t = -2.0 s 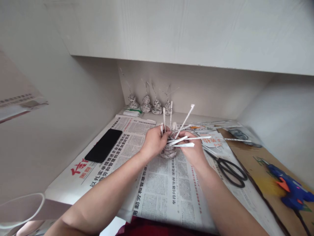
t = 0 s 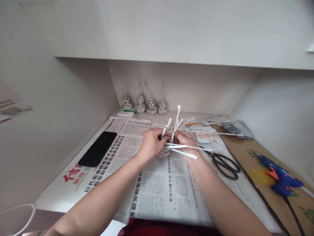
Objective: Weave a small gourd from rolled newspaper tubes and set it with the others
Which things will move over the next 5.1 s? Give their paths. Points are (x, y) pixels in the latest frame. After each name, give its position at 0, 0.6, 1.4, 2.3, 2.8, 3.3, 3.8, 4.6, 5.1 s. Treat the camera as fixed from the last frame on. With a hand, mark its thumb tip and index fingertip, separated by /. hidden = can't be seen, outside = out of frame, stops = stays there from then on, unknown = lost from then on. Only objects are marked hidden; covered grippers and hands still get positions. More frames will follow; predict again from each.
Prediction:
left hand: (168, 137)/(170, 135) (165, 136)/(169, 137) (165, 137)/(168, 138) (166, 133)/(165, 132) (162, 132)/(164, 132) (163, 134)/(165, 133) (163, 134)/(164, 133) (162, 134)/(163, 130) (161, 134)/(165, 132)
right hand: (172, 129)/(174, 136) (169, 135)/(168, 134) (170, 135)/(170, 138) (168, 136)/(165, 136) stops

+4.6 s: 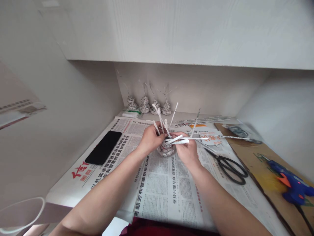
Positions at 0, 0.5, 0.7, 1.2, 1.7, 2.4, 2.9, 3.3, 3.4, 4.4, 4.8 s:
right hand: (173, 138)/(170, 135) (172, 138)/(169, 135) (174, 136)/(172, 134) (173, 136)/(170, 135) (174, 132)/(174, 133) (174, 137)/(174, 137) (174, 134)/(175, 136) (172, 135)/(175, 138) (173, 134)/(176, 138) (176, 133)/(179, 134) (174, 135)/(175, 137)

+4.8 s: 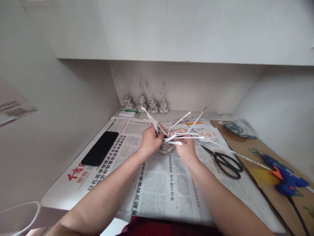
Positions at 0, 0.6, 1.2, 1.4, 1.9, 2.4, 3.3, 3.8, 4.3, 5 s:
right hand: (171, 133)/(172, 135) (170, 133)/(171, 135) (190, 120)/(191, 124) (185, 121)/(185, 126) (169, 135)/(169, 133) (172, 131)/(175, 128) (174, 131)/(173, 129) (171, 131)/(173, 131) (171, 130)/(173, 134) (169, 134)/(170, 130)

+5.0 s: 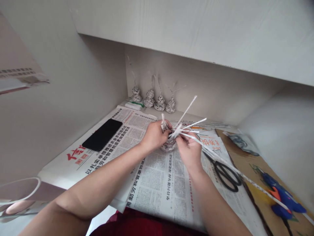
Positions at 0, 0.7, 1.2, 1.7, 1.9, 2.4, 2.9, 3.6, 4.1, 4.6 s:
left hand: (168, 131)/(171, 130) (167, 131)/(170, 128) (165, 138)/(176, 128) (167, 132)/(174, 131) (168, 140)/(175, 131) (171, 136)/(171, 134) (172, 136)/(174, 131) (169, 131)/(170, 131) (171, 133)/(170, 133) (167, 129)/(170, 129)
right hand: (176, 134)/(177, 131) (176, 136)/(178, 136) (177, 133)/(181, 135) (178, 133)/(181, 135) (178, 133)/(181, 136) (176, 134)/(180, 137) (176, 136)/(178, 136) (177, 133)/(181, 136) (176, 134)/(179, 137) (175, 136)/(177, 138)

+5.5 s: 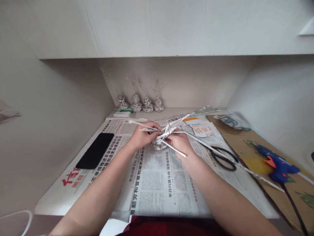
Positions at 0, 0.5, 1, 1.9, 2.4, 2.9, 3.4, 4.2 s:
left hand: (161, 132)/(162, 131) (157, 130)/(156, 129) (160, 133)/(159, 133) (160, 133)/(161, 132) (162, 132)/(161, 132) (164, 134)/(166, 135) stops
right hand: (163, 133)/(166, 132) (165, 129)/(165, 129) (163, 133)/(162, 130) (166, 133)/(166, 131) (162, 135)/(165, 129) (169, 127)/(169, 124) (169, 126)/(170, 123) (164, 128)/(170, 133)

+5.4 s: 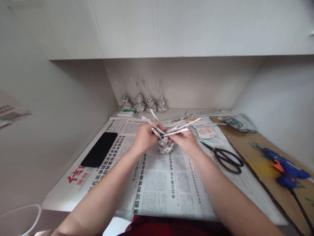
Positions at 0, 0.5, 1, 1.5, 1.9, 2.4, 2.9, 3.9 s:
right hand: (166, 133)/(166, 132) (167, 130)/(168, 132) (168, 131)/(169, 132) (167, 131)/(170, 133) (170, 130)/(174, 130) (171, 129)/(175, 127) (168, 130)/(173, 138) (167, 131)/(167, 132)

